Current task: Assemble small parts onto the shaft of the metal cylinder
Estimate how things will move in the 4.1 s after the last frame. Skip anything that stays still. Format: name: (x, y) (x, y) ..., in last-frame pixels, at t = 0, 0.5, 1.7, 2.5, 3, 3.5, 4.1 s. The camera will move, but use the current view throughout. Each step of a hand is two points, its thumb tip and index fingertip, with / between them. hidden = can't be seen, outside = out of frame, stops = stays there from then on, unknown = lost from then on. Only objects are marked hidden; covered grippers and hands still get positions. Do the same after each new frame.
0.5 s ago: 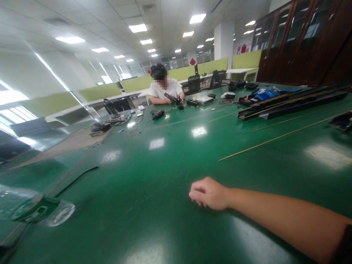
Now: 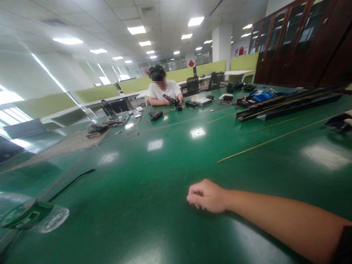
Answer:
metal cylinder with dark shaft: hidden (136, 212) (178, 188) (180, 190) (179, 190) (177, 189) (174, 187)
right hand: (187, 199)/(194, 206) (189, 198)/(188, 194) (192, 195)/(185, 184) (191, 191)/(190, 187) (190, 190)/(191, 187) (190, 188)/(192, 185) (191, 185)/(193, 183)

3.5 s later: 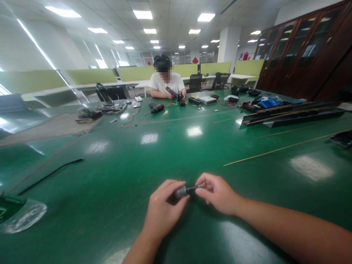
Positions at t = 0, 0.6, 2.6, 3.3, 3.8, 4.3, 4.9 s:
metal cylinder with dark shaft: (181, 192) (178, 190) hidden hidden hidden (171, 191) (189, 188)
left hand: (185, 194)/(187, 185) (182, 192)/(184, 183) (189, 203)/(198, 202) unknown
right hand: (196, 192)/(197, 189) (197, 189)/(199, 186) (193, 204)/(196, 202) (194, 204)/(194, 201) (195, 203)/(194, 201) (196, 202)/(191, 191) (197, 201)/(197, 194)

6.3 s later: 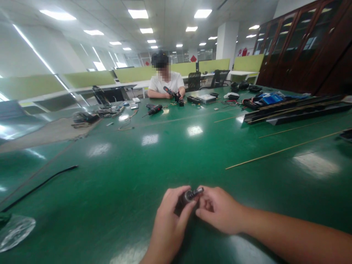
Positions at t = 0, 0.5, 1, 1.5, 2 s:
left hand: (192, 201)/(191, 190) (191, 203)/(189, 190) (193, 206)/(194, 197) (193, 205)/(193, 197) (188, 203)/(186, 193)
right hand: (199, 214)/(201, 211) (200, 208)/(194, 192) (199, 207)/(194, 202) (198, 204)/(197, 201) (198, 199)/(201, 197)

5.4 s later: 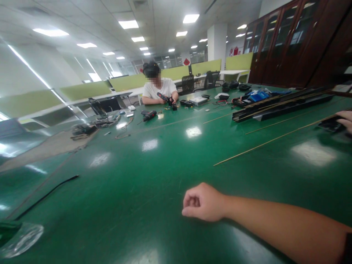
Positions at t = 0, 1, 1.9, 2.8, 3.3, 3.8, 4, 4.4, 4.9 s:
right hand: (183, 215)/(185, 212) (185, 207)/(184, 199) (189, 198)/(185, 191) (188, 198)/(184, 195) stops

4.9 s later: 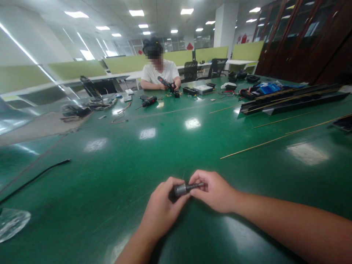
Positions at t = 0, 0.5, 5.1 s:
metal cylinder with dark shaft: (180, 190) (166, 179) hidden
left hand: (186, 194)/(184, 188) (173, 180)/(167, 173) unknown
right hand: (192, 193)/(191, 188) (194, 173)/(194, 178) (190, 220)/(189, 211)

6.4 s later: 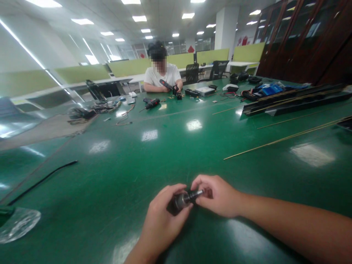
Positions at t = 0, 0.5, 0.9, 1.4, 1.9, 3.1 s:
left hand: (187, 204)/(186, 190) (190, 205)/(185, 198) (191, 208)/(186, 200) (190, 205)/(188, 199) (188, 204)/(187, 198) (185, 203)/(182, 195)

